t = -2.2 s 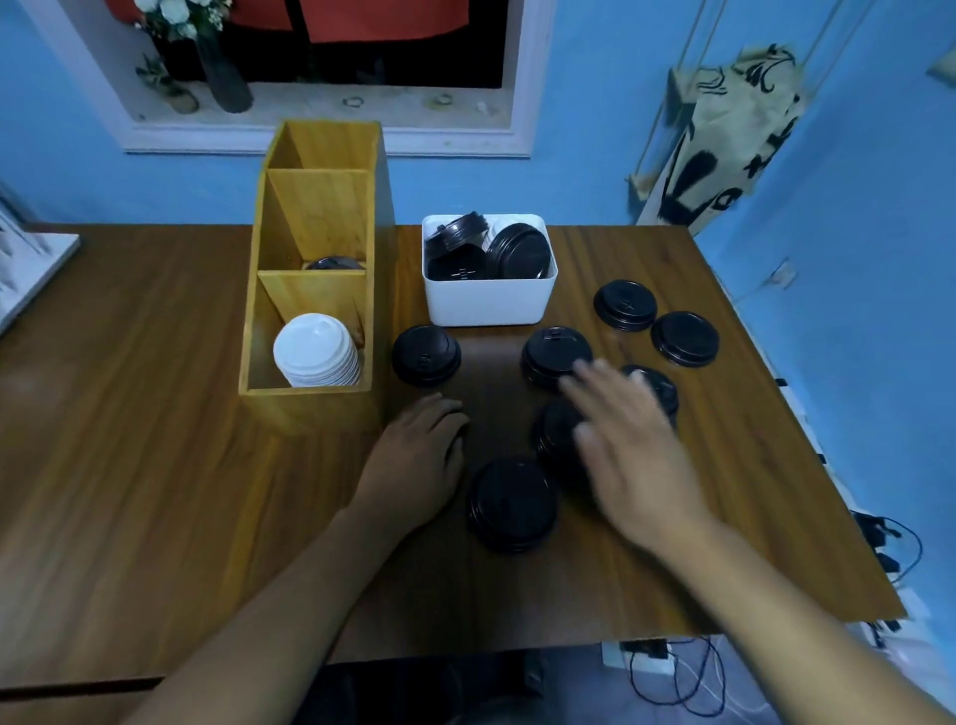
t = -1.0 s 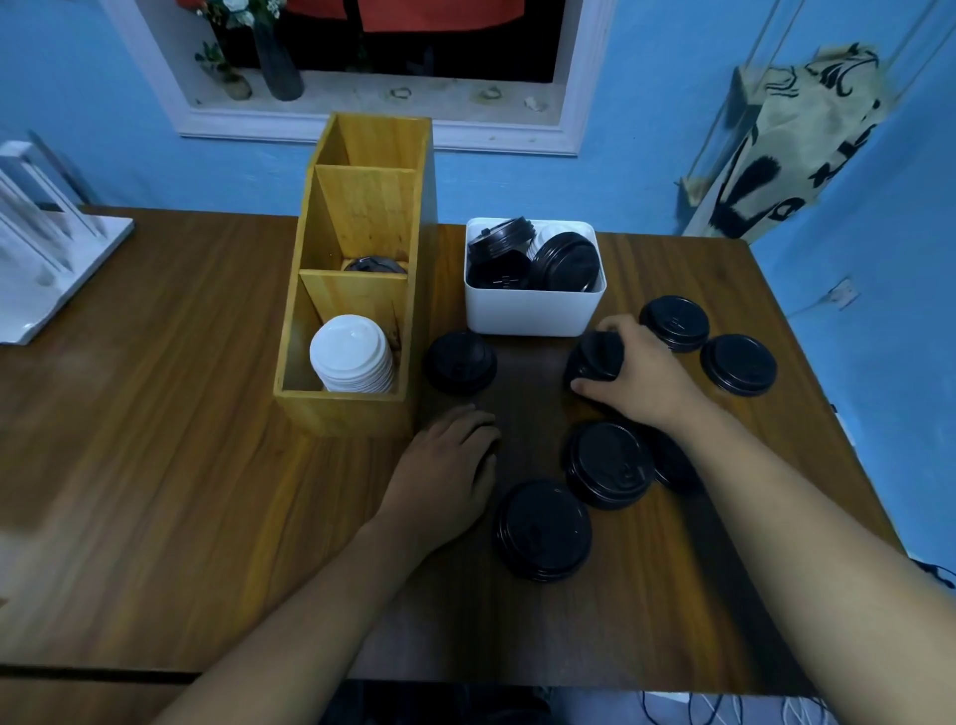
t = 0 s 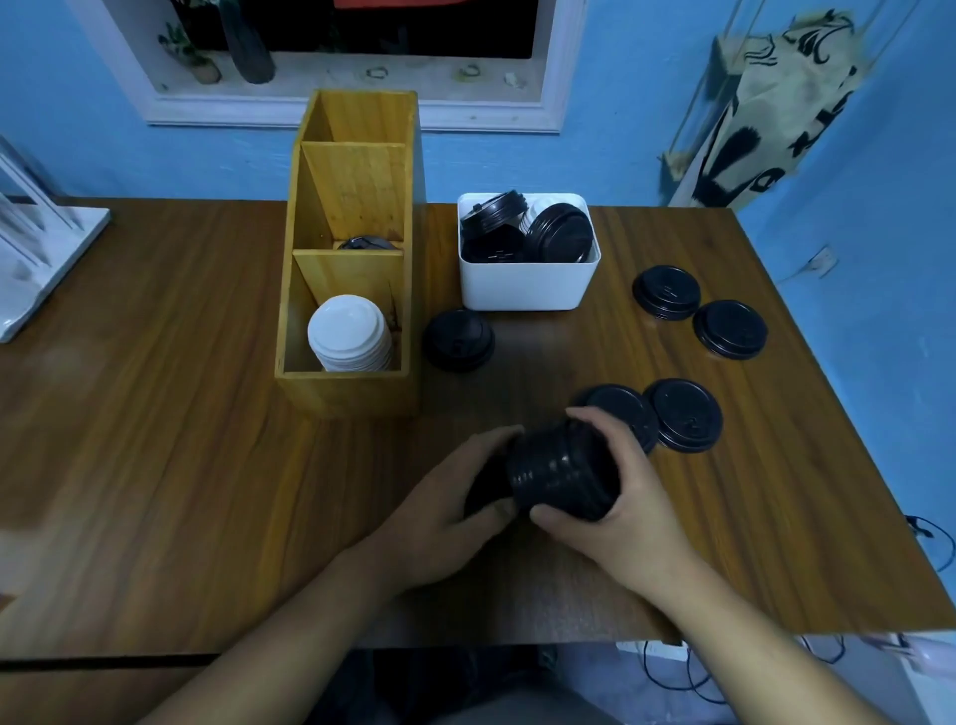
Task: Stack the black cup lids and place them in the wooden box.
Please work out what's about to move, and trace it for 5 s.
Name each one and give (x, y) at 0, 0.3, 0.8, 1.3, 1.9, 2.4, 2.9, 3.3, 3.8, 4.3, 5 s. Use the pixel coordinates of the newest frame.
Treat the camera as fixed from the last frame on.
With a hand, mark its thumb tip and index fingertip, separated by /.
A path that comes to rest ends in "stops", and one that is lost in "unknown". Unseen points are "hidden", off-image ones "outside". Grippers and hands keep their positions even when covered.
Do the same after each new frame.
stack of black cup lids: (535, 475) (564, 474) (557, 511) (574, 509) (523, 454) (505, 428) stops
stack of black cup lids: (459, 339) (459, 339) (459, 339) (459, 339) (459, 339) (459, 339) (454, 358) (487, 344) (718, 382) (683, 415) (678, 393)
left hand: (516, 502)/(518, 430) (597, 510)/(537, 409) (589, 551)/(549, 451) (610, 539)/(579, 474) (539, 511)/(503, 409) (485, 475)/(451, 414) (476, 480)/(446, 434) (474, 488)/(447, 453) (555, 537)/(544, 512) (636, 499)/(616, 488) (633, 499)/(616, 487)
right hand: (534, 513)/(565, 413) (611, 457)/(569, 414) (571, 478)/(545, 450) (593, 472)/(537, 452) (509, 455)/(535, 384) (494, 371)/(495, 349) (461, 358)/(477, 347) (490, 371)/(470, 315) (703, 400)/(695, 331) (673, 447)/(657, 370) (657, 412)/(643, 357)

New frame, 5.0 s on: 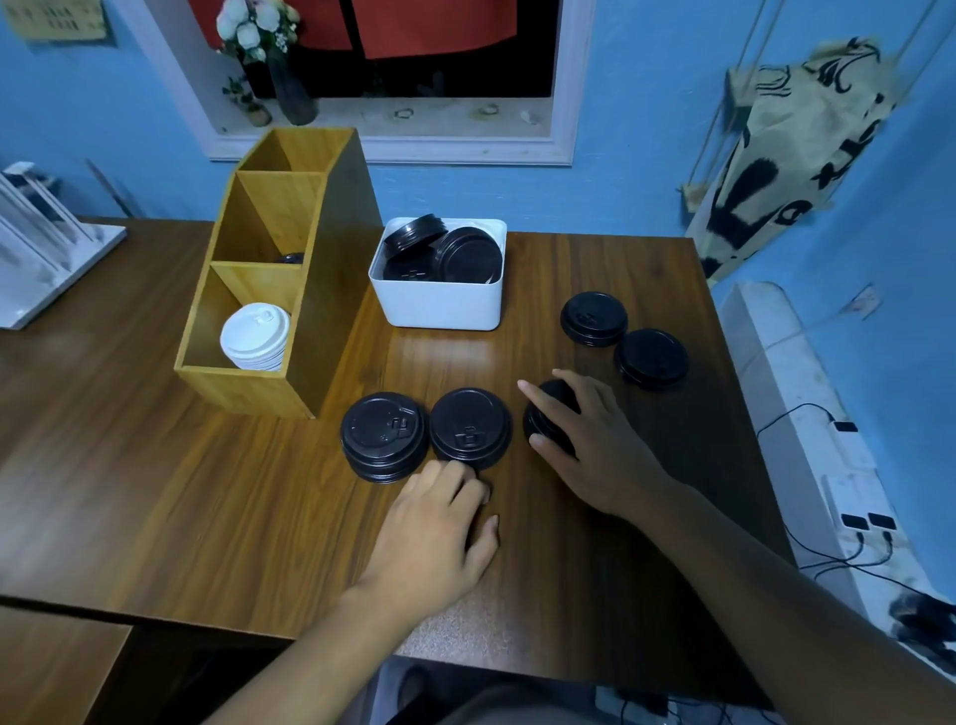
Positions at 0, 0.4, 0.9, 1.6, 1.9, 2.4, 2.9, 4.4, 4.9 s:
stack of black cup lids: (554, 416) (554, 419) (549, 419) (580, 312) (584, 309) (603, 295) (655, 346) (572, 392) (584, 395)
stack of black cup lids: (469, 426) (469, 426) (469, 426) (469, 426) (469, 426) (469, 426) (469, 426) (514, 416) (525, 391)
left hand: (492, 518)/(480, 505) (492, 517)/(480, 504) (492, 518)/(482, 500) (493, 518)/(483, 502) (493, 518)/(482, 502) (492, 517)/(481, 503) (492, 518)/(481, 508) (521, 469)/(514, 361) (561, 427)/(530, 344)
right hand: (535, 433)/(526, 378) (535, 438)/(527, 381) (529, 442)/(522, 391) (557, 336)/(571, 279) (564, 327)/(573, 289) (582, 314)/(590, 268) (627, 365)/(648, 316) (549, 419)/(555, 362) (564, 402)/(558, 346)

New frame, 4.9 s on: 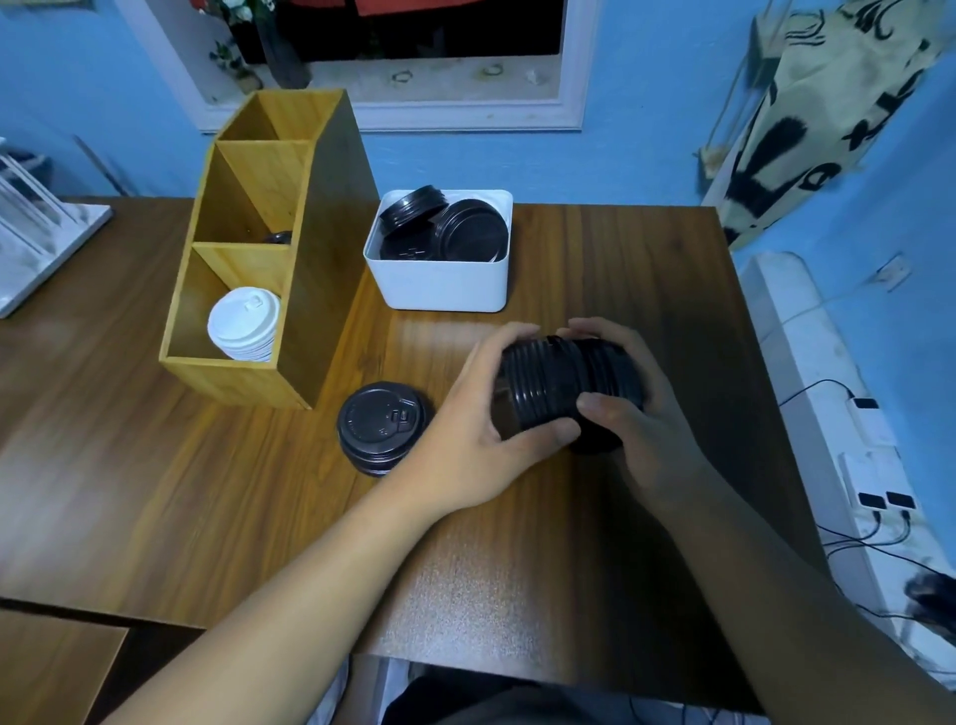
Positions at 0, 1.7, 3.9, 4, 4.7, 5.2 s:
stack of black cup lids: (384, 428) (384, 428) (375, 450) (356, 457) (230, 291) (253, 177)
stack of black cup lids: (600, 389) (548, 409) hidden hidden hidden hidden
left hand: (575, 424)/(540, 330) (498, 431)/(478, 369) unknown
right hand: (578, 398)/(571, 333) (524, 457)/(524, 342) (386, 426)/(385, 392) (353, 441)/(356, 403) (159, 321)/(212, 184) (202, 194)/(200, 102)

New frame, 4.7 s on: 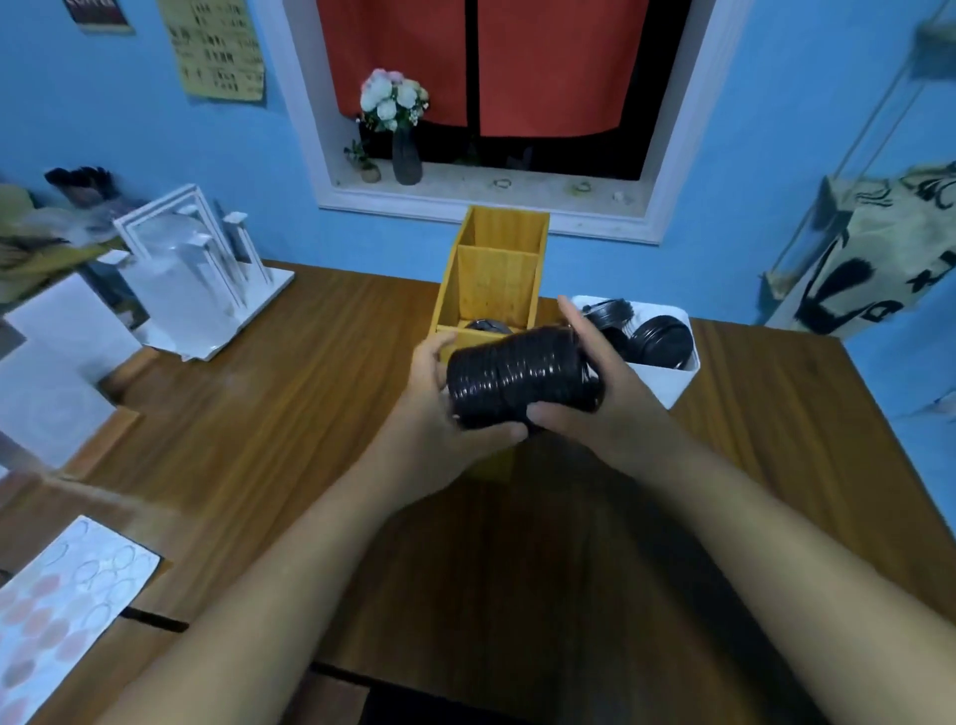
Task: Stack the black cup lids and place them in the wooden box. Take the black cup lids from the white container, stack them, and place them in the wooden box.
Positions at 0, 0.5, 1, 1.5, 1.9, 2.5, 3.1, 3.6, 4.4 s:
stack of black cup lids: (523, 378) (495, 277) (483, 298) (486, 300) (493, 297) stops
stack of black cup lids: (662, 342) (662, 342) (662, 342) (662, 342) (662, 342) (662, 342) (666, 336) (655, 492) (657, 493)
left hand: (521, 436)/(477, 339) (506, 320)/(473, 282) (483, 345)/(446, 269) (485, 349)/(447, 279) (481, 349)/(445, 282) (608, 438)/(593, 383) (618, 493)/(604, 448) (600, 521)/(586, 468) (600, 519)/(587, 463)
right hand: (525, 406)/(558, 300) (487, 293)/(497, 225) (469, 325)/(473, 274) (493, 301)/(488, 271) (496, 302)/(497, 263) (680, 445)/(671, 411) (677, 334)/(675, 314) (665, 468)/(665, 459) (621, 309)/(610, 312)

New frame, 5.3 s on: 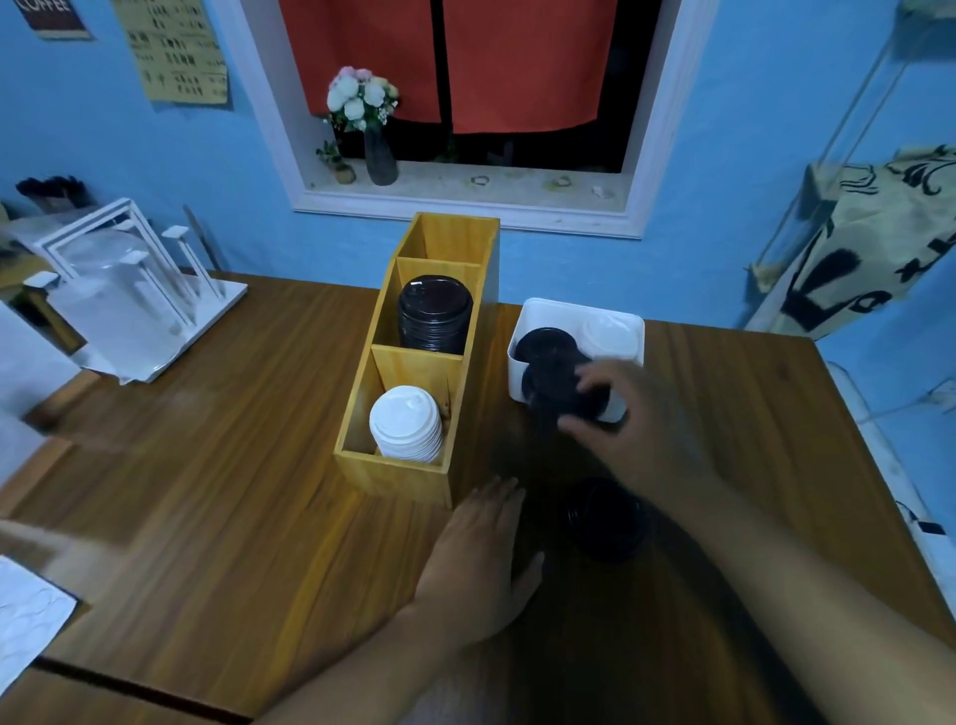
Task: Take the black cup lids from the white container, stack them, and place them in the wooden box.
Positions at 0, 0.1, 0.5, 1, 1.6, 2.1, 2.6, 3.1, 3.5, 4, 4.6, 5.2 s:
stack of black cup lids: (605, 519) (605, 519) (605, 519) (605, 519) (605, 519) (605, 519) (605, 519) (605, 519) (585, 510) (600, 504) (608, 473) hidden
stack of black cup lids: (565, 387) (550, 449) (530, 465) (530, 465) (530, 465) (530, 465) (530, 465) (530, 465) (533, 467) (537, 470) (544, 478) hidden
stack of black cup lids: (544, 345) (544, 345) (544, 345) (536, 347) (568, 314) (699, 475) (679, 495) (569, 502) (547, 450) (553, 456) (558, 466) (550, 488)
left hand: (544, 547)/(525, 475) (539, 542)/(502, 463) (537, 530)/(494, 457) (532, 528)/(492, 459) (532, 539)/(501, 476) (536, 553)/(520, 482) (691, 554)/(645, 436) (577, 542)/(536, 448) (564, 482)/(519, 421) (564, 488)/(532, 413) (569, 512)/(523, 415) (564, 535)/(521, 427)
right hand: (560, 425)/(579, 394) (548, 488)/(555, 458) (560, 370)/(540, 360) (552, 375)/(522, 334) (570, 342)/(572, 281) (678, 505)/(688, 437) (668, 515)/(674, 440) (635, 532)/(649, 458) (575, 540)/(588, 460) (585, 527)/(587, 468) (577, 497)/(607, 424) (533, 506)/(532, 441)

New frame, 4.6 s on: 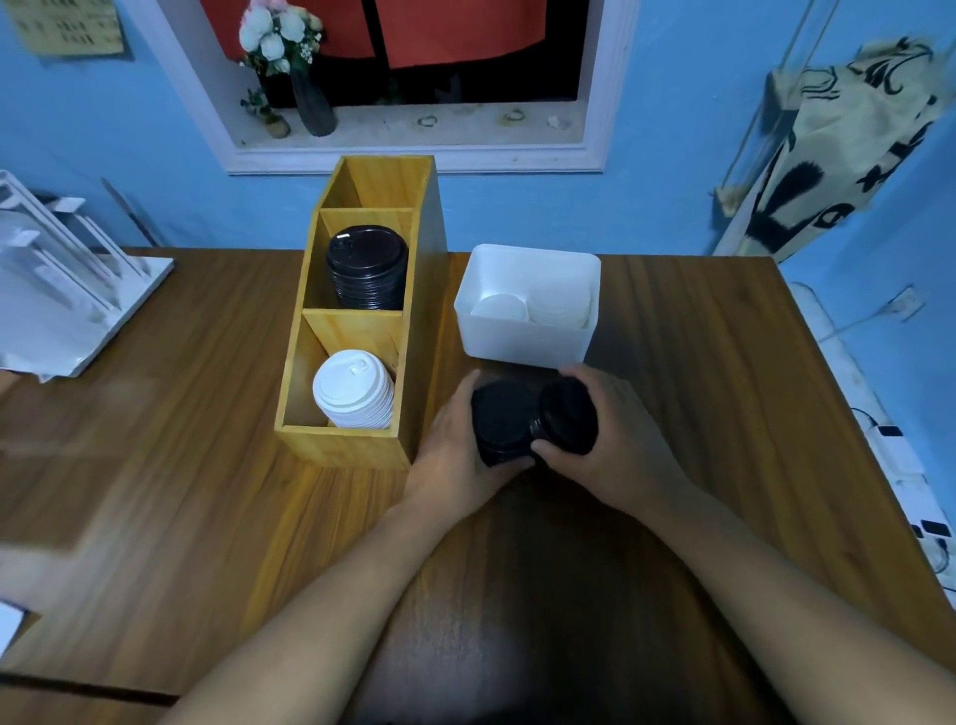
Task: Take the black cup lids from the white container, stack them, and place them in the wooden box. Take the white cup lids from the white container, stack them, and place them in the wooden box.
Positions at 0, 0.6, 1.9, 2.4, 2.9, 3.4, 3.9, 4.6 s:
stack of black cup lids: (505, 417) (493, 441) (655, 406) (698, 385) stops
white plastic container: (527, 308) (527, 308) (527, 308) (533, 319) (547, 409) (553, 411) stops
stack of white cup lids: (560, 303) (560, 303) (560, 303) (560, 303) (574, 389) (572, 404) (667, 455) (619, 535)
left hand: (531, 460)/(475, 367) (527, 483)/(475, 380) (535, 472)/(499, 403) (518, 470)/(485, 401) (536, 490)/(462, 370) (545, 484)/(476, 370) (541, 482)/(487, 375) (536, 489)/(472, 382)
right hand: (534, 445)/(560, 367) (491, 460)/(486, 393) (625, 424)/(649, 366) (564, 349)/(544, 325) (563, 401)/(548, 387) (586, 432)/(538, 378) (649, 515)/(609, 396) (575, 436)/(545, 404)

